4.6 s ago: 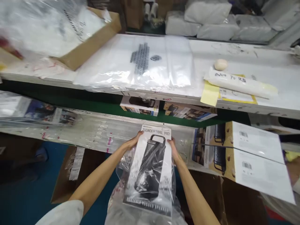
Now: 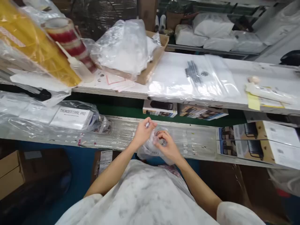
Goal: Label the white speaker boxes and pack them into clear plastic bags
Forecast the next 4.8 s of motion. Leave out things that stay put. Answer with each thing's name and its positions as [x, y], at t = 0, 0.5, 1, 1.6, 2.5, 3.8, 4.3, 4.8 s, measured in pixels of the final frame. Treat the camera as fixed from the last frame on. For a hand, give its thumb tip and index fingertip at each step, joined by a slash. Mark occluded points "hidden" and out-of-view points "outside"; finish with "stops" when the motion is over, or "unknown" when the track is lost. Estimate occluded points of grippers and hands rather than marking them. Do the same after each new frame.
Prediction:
white speaker box: [272, 153] [272, 153] [272, 153] [272, 153] [210, 147] hidden hidden hidden
clear plastic bag: [152, 145] [212, 162] [242, 171] [237, 185] [190, 158] hidden hidden hidden
left hand: [155, 120]/[148, 126] [251, 151]/[237, 143] outside/[286, 161] [291, 172]/[265, 165] [218, 136]/[205, 132] unknown
right hand: [155, 141]/[158, 139] [272, 161]/[269, 162] outside outside [252, 153]/[244, 158] unknown

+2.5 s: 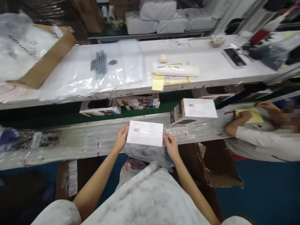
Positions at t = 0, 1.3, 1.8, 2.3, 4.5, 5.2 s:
white speaker box: [145, 136] hidden hidden hidden outside outside
clear plastic bag: [146, 150] hidden hidden hidden outside outside
clear plastic bag: hidden hidden hidden hidden outside [98, 157]

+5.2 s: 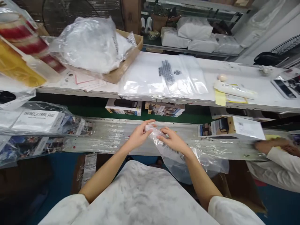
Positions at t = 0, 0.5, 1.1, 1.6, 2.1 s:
clear plastic bag: [185, 157] [236, 158] [262, 163] [280, 173] [271, 167]
left hand: [155, 130]/[155, 123] [206, 134]/[197, 127] [225, 136]/[213, 128] [244, 145]/[239, 140] [248, 147]/[235, 142]
right hand: [156, 136]/[159, 137] [243, 139]/[233, 139] [262, 149]/[256, 145] [263, 153]/[247, 150] [285, 145]/[271, 151]

